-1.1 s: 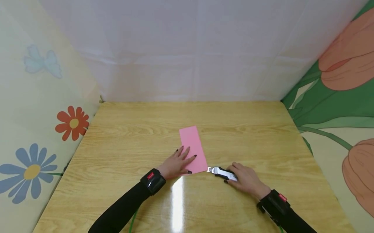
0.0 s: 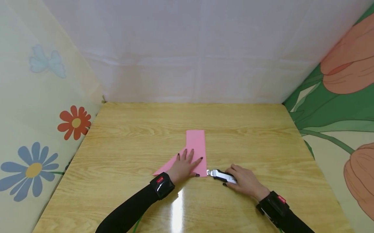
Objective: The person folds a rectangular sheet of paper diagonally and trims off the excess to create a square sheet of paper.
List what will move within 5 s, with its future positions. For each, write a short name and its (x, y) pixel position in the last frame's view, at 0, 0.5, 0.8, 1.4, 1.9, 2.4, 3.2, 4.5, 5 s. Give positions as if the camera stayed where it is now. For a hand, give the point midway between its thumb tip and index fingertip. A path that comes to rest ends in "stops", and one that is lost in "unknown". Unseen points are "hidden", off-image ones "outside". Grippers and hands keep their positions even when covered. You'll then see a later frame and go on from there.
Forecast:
black and silver utility knife: (224, 176) (223, 175) (224, 173) (223, 171) (224, 171) (223, 170) (223, 170) (223, 166) (223, 164)
right hand: (221, 180) (221, 179) (221, 178) (221, 175) (220, 174) (220, 173) (219, 173) (219, 169) (219, 168)

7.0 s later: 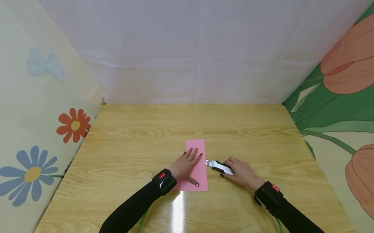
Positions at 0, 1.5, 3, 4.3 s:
black and silver utility knife: (222, 168) (223, 163) (221, 157) (221, 153)
right hand: (219, 172) (219, 166) (218, 160) (217, 156)

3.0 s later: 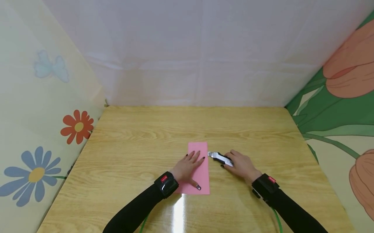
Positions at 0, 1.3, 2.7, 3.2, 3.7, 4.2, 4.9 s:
black and silver utility knife: (223, 159) (223, 155) (223, 153) (224, 152) (230, 148) (245, 151) (253, 155)
right hand: (220, 163) (219, 159) (219, 156) (220, 155) (226, 149) (239, 152) (248, 157)

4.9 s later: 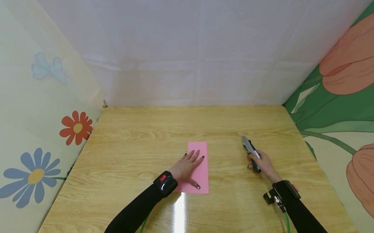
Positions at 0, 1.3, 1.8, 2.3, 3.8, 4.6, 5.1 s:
pink paper sheet: (191, 173) (191, 173) (188, 177) (186, 180) (195, 177) (192, 168) (190, 168)
black and silver utility knife: (252, 153) hidden (269, 159) stops
pink paper strip: (198, 167) (198, 167) (200, 167) hidden (232, 163) stops

